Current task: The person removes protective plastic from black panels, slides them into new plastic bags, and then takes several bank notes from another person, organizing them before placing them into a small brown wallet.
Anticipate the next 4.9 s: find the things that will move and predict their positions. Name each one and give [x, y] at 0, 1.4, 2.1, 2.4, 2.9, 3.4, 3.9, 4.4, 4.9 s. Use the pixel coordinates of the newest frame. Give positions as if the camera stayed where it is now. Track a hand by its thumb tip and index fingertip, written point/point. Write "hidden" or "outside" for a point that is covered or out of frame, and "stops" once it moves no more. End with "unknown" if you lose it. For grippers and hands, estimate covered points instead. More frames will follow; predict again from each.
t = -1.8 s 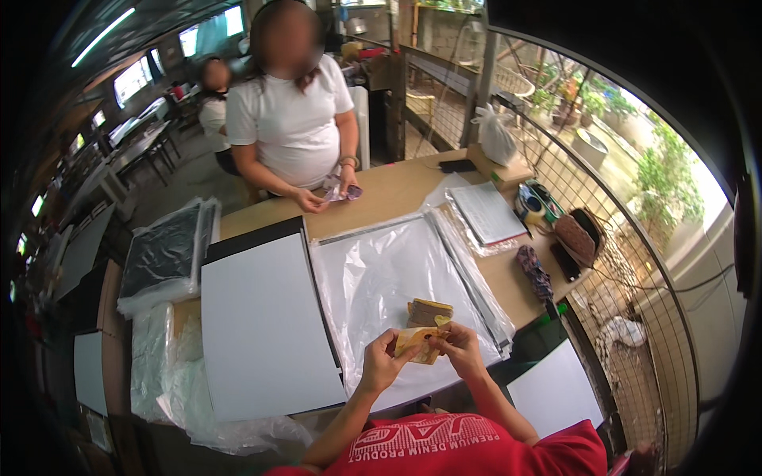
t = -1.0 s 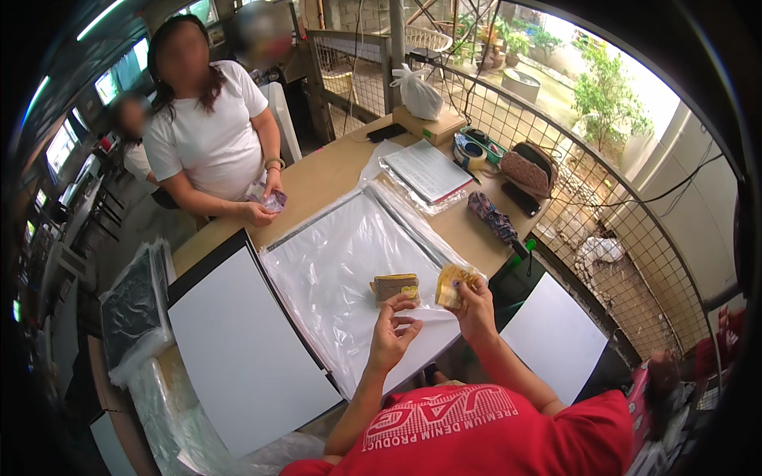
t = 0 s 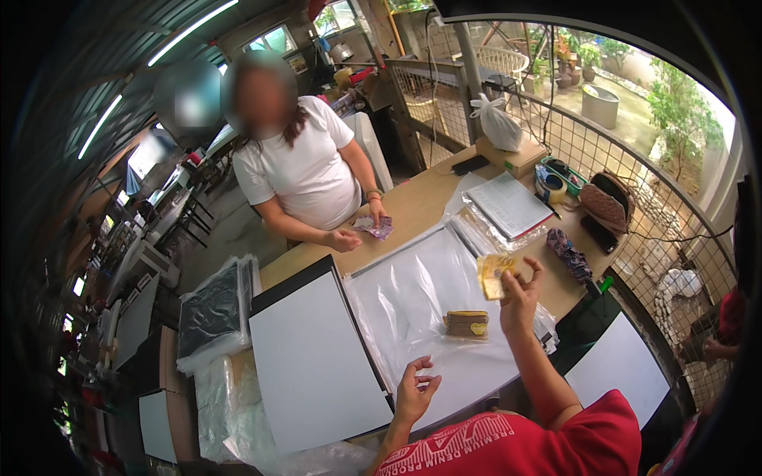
yellow 500 banknote: [495, 275] [428, 250] [482, 279] [458, 262] [410, 272] [410, 268] [411, 281] [397, 278] [395, 264]
left hand: [440, 379]/[428, 360] [412, 387]/[398, 373] [411, 388]/[397, 374] [415, 385]/[397, 367] [422, 377]/[387, 352] [401, 346]/[407, 329] [417, 329]/[392, 309] [383, 343]/[378, 337] [382, 328]/[400, 301]
right hand: [507, 275]/[522, 259] [452, 248]/[450, 253] [517, 261]/[520, 250] [476, 245]/[483, 245] [432, 254]/[437, 254] [434, 252]/[439, 254] [436, 265]/[439, 265] [423, 252]/[426, 254] [415, 248]/[418, 249]

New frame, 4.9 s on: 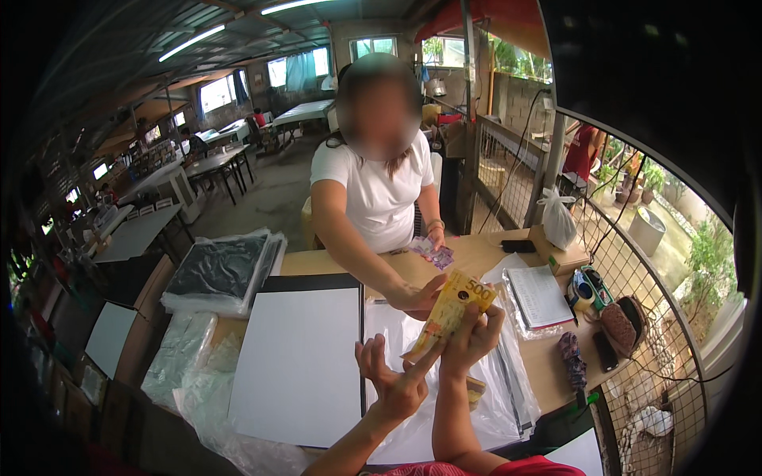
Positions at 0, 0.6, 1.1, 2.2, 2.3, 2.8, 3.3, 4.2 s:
yellow 500 banknote: [450, 313] [433, 327] [422, 370] [422, 394] [436, 393] [469, 373] [467, 359] [507, 365]
left hand: [411, 363]/[441, 347] [403, 374]/[413, 363] [419, 401]/[424, 384] [420, 411]/[409, 404] [420, 404]/[402, 381] [434, 420]/[374, 403] [439, 453]/[376, 424] [400, 424]/[360, 396]
right hand: [474, 306]/[475, 308] [454, 318]/[457, 323] [432, 367]/[438, 348] [432, 399]/[436, 387] [441, 393]/[447, 381] [475, 374]/[482, 364] [471, 362]/[479, 353] [515, 373]/[522, 366]

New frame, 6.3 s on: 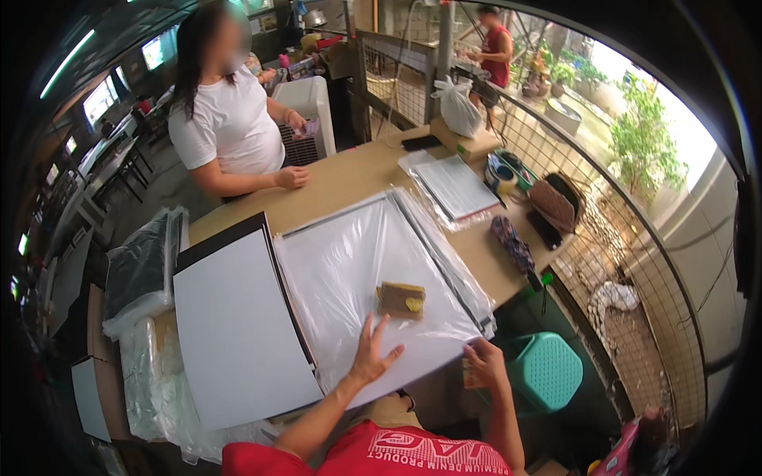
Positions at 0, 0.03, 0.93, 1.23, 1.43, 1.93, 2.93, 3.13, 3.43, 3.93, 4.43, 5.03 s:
yellow 500 banknote: [473, 371] [464, 363] [438, 306] [439, 277] [462, 278] [445, 307] [418, 261] [405, 258] [417, 258] [441, 238] [444, 245] [423, 272]
small brown wallet with yellow trim: [401, 300] [401, 300] [407, 290] [400, 259] [404, 262] [399, 283] [421, 297] [409, 297] [413, 297] [388, 287] [381, 285] [387, 288]
left hand: [404, 350]/[386, 316] [406, 350]/[388, 317] [402, 361]/[391, 341] [408, 271]/[381, 249] [398, 265]/[389, 258] [401, 274]/[367, 268] [417, 291]/[414, 267] [412, 291]/[400, 260] [415, 290]/[403, 262] [392, 286]/[366, 260] [374, 285]/[356, 261] [383, 286]/[364, 271]
right hand: [467, 349]/[469, 351] [455, 340]/[459, 338] [416, 293]/[420, 284] [418, 267]/[419, 255] [432, 273]/[424, 250] [421, 291]/[423, 286] [420, 228]/[416, 234] [416, 250]/[409, 252] [421, 251]/[418, 249] [441, 237]/[443, 225] [443, 249]/[444, 240] [423, 276]/[423, 269]

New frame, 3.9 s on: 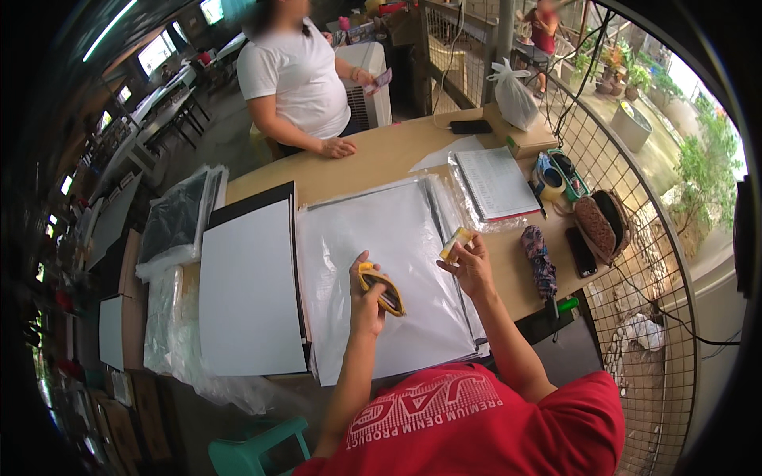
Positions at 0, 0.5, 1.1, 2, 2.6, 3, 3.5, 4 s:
yellow 500 banknote: [456, 245] [454, 256] [420, 282] [393, 296] hidden hidden hidden hidden
small brown wallet with yellow trim: [381, 289] [374, 287] [383, 289] [382, 293] [402, 291] [404, 290] [405, 269] [411, 262]
left hand: [387, 288]/[369, 255] [368, 285]/[358, 255] [381, 284]/[368, 264] [387, 289]/[375, 282] [407, 291]/[401, 277] [407, 286]/[397, 270] [410, 285]/[420, 271] [431, 279]/[427, 271]
right hand: [456, 245]/[462, 231] [452, 261]/[456, 249] [419, 287]/[421, 279] [405, 300]/[401, 295] [408, 297]/[411, 286] [411, 294]/[410, 283] [424, 266]/[428, 254] [444, 286]/[441, 278]

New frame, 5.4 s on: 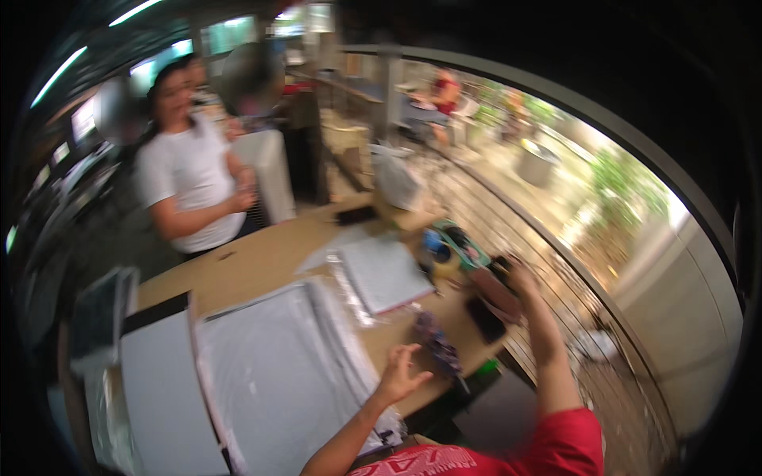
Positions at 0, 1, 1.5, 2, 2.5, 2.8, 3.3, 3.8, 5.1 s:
right hand: [515, 275]/[515, 274] [515, 289]/[531, 267] [513, 287]/[531, 269] [529, 302]/[546, 290] [524, 323]/[544, 314] [519, 327]/[539, 317] [503, 325]/[523, 313] [421, 363]/[426, 346] [393, 378]/[396, 359]

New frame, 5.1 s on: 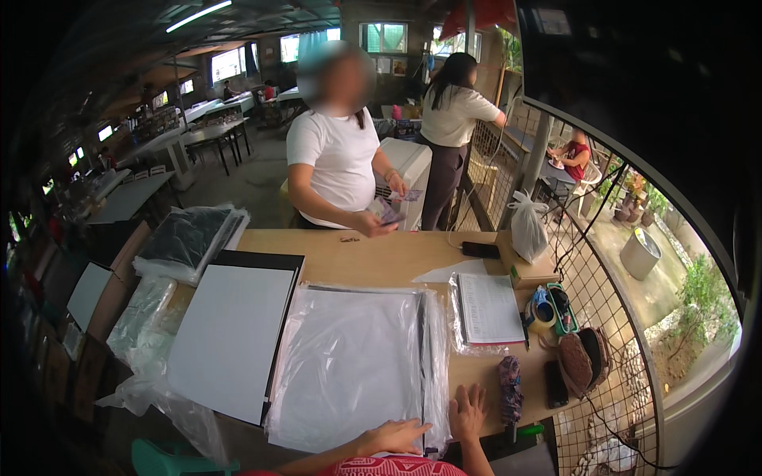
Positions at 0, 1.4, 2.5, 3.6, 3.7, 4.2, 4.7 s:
left hand: [419, 453]/[429, 426] [428, 445]/[438, 415] [239, 388]/[215, 367] [275, 325]/[261, 305] [275, 325]/[261, 305] stops
right hand: [454, 404]/[464, 389] [456, 404]/[466, 390] [446, 377]/[453, 362] [571, 382]/[596, 364] [574, 381]/[596, 363] [565, 363]/[592, 353] [473, 345]/[493, 327]

